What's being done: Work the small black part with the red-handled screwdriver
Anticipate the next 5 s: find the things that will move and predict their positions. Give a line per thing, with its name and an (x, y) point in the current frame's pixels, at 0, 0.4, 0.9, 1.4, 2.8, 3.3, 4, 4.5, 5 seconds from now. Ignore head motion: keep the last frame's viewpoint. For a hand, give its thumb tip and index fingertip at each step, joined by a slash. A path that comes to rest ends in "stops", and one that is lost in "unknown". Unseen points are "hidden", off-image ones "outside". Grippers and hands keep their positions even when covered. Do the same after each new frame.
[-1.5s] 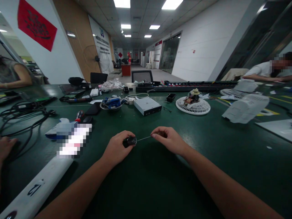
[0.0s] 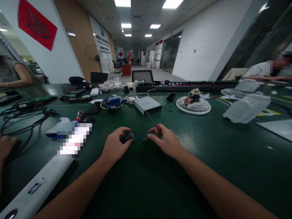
small black cylindrical device body: (127, 137) (126, 131) (132, 141) (135, 145) (136, 149) (128, 137) (130, 140) stops
red-handled screwdriver: (156, 126) (148, 133) (157, 125) (147, 137) (150, 134) (151, 132) (151, 134) (151, 138) (151, 134)
small round metal cap: (145, 140) (145, 139) (145, 137) (142, 144) (143, 148) (133, 136) (136, 139) (136, 139) (149, 131)
left hand: (131, 139)/(131, 131) (129, 133)/(129, 126) (134, 145)/(137, 135) (139, 149)/(142, 141) (141, 153)/(147, 141) (132, 140)/(131, 130) (134, 143)/(134, 132) stops
right hand: (149, 135)/(153, 135) (149, 140)/(148, 140) (146, 139)/(154, 134) (145, 143)/(145, 143) (144, 147)/(153, 144) (155, 130)/(152, 134) (153, 133)/(150, 135) (152, 136)/(148, 137) (152, 134)/(149, 135)

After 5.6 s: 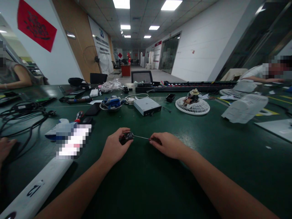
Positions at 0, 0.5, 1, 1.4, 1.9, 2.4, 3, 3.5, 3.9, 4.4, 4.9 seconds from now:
small black cylindrical device body: (127, 137) (126, 136) (126, 137) (127, 138) (133, 144) (135, 146) (135, 147) (136, 143) (136, 146) (132, 140) (129, 139)
red-handled screwdriver: (150, 139) (155, 135) (151, 120) (155, 122) (158, 130) (155, 134) (154, 139) (154, 135) (151, 138) (153, 129) (150, 134)
small round metal cap: hidden hidden hidden hidden (143, 142) (143, 146) (143, 146) (143, 145) (142, 146) (137, 139) (135, 137)
left hand: (132, 140)/(130, 130) (131, 139)/(129, 129) (131, 139)/(129, 129) (131, 141)/(129, 130) (136, 148)/(139, 134) (139, 151)/(143, 140) (140, 153)/(143, 140) (138, 148)/(140, 138) (140, 151)/(142, 141) (135, 143)/(136, 133) (133, 142)/(132, 130)
right hand: (151, 143)/(150, 142) (156, 139)/(157, 140) (150, 121)/(152, 124) (155, 125)/(156, 127) (146, 141)/(158, 140) (144, 147)/(156, 142) (145, 146)/(157, 145) (142, 146)/(154, 143) (143, 146)/(154, 145) (152, 133)/(151, 136) (152, 137)/(147, 133)

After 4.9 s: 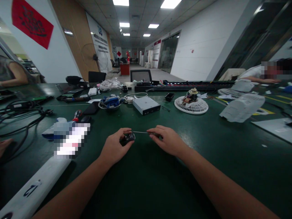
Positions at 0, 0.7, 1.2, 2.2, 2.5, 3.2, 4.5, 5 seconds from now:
small black cylindrical device body: (128, 138) (128, 140) (129, 141) (130, 142) stops
red-handled screwdriver: (149, 133) (150, 136) stops
small round metal cap: (134, 136) (134, 138) (135, 140) (136, 141) (136, 141) (137, 142) (137, 142) (142, 147)
left hand: (132, 141)/(131, 129) (132, 143)/(132, 131) (133, 144)/(134, 133) (133, 145)/(136, 134) stops
right hand: (151, 136)/(146, 132) (152, 137)/(147, 136) (153, 137)/(148, 137) (153, 137)/(149, 137) stops

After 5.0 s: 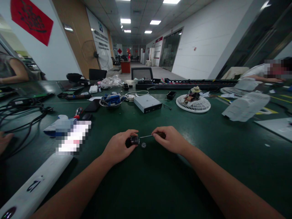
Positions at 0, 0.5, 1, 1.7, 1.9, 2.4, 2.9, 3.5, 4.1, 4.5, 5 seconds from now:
small black cylindrical device body: (133, 141) (129, 135) (127, 134) (135, 143) (135, 142) (135, 142) (135, 144) (136, 137) (130, 136) (131, 136) (133, 137)
red-handled screwdriver: (152, 135) (151, 136) (143, 139) (146, 133) (148, 132) (152, 128) (149, 129) (150, 129) (151, 131) (152, 133) (154, 134)
small round metal cap: (144, 145) (144, 145) (143, 144) (143, 142) (142, 141) (143, 141) (142, 143) (141, 136) (135, 134) (136, 135) (138, 137)
left hand: (135, 145)/(138, 132) (132, 139)/(132, 127) (131, 137)/(130, 126) (139, 148)/(142, 135) (138, 146)/(141, 134) (139, 147)/(141, 135) (140, 148)/(143, 137) (137, 141)/(140, 127) (133, 139)/(133, 124) (133, 140)/(135, 125) (134, 142)/(138, 127)
right hand: (154, 136)/(151, 137) (152, 140)/(151, 141) (145, 147)/(144, 144) (144, 142)/(148, 141) (142, 141)/(150, 141) (144, 141)/(147, 139) (143, 144)/(149, 140) (152, 130)/(151, 139) (154, 133)/(149, 131) (155, 133)/(151, 133) (156, 134)/(152, 134)

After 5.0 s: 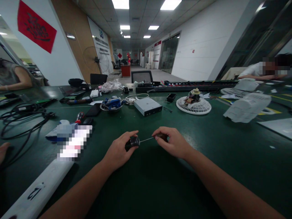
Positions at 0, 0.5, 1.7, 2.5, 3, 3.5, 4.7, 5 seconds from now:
small black cylindrical device body: (133, 142) (133, 141) (133, 142) (132, 142) (130, 139) (134, 142) (137, 151) (133, 142)
red-handled screwdriver: (154, 137) (154, 137) (154, 138) (154, 137) (153, 134) (154, 131) (150, 138) (151, 134)
small round metal cap: (138, 141) (138, 141) (139, 142) (150, 148) (148, 145) (146, 143) (145, 150) (140, 142)
left hand: (135, 146)/(139, 132) (135, 146)/(139, 132) (135, 146)/(138, 132) (135, 145)/(138, 131) (133, 143)/(134, 129) (136, 147)/(139, 132) (140, 155)/(146, 143) (137, 147)/(138, 134)
right hand: (157, 138)/(153, 138) (157, 138)/(152, 139) (156, 138)/(152, 138) (155, 137)/(153, 137) (147, 149)/(153, 142) (147, 145)/(151, 142) (145, 150)/(153, 148) (147, 140)/(151, 141)

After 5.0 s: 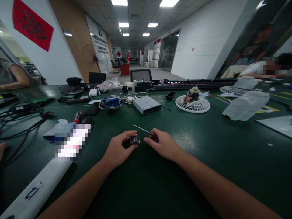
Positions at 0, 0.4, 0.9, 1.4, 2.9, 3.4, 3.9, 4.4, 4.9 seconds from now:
small black cylindrical device body: (132, 141) (126, 136) (129, 140) (130, 142) (130, 141) (130, 140) (131, 141) stops
small round metal cap: (139, 141) (131, 135) (135, 139) (137, 141) (137, 139) (136, 139) (137, 140) stops
left hand: (136, 146)/(137, 132) (130, 139)/(129, 127) (132, 143)/(134, 130) (134, 145)/(136, 132) (134, 145)/(135, 132) (133, 143)/(135, 131) (134, 145)/(136, 132) stops
right hand: (146, 139)/(150, 140) (153, 134)/(150, 133) (152, 137)/(149, 137) (153, 136)/(150, 136) (153, 137)/(152, 140) (152, 134)/(150, 135) (152, 135)/(150, 137) stops

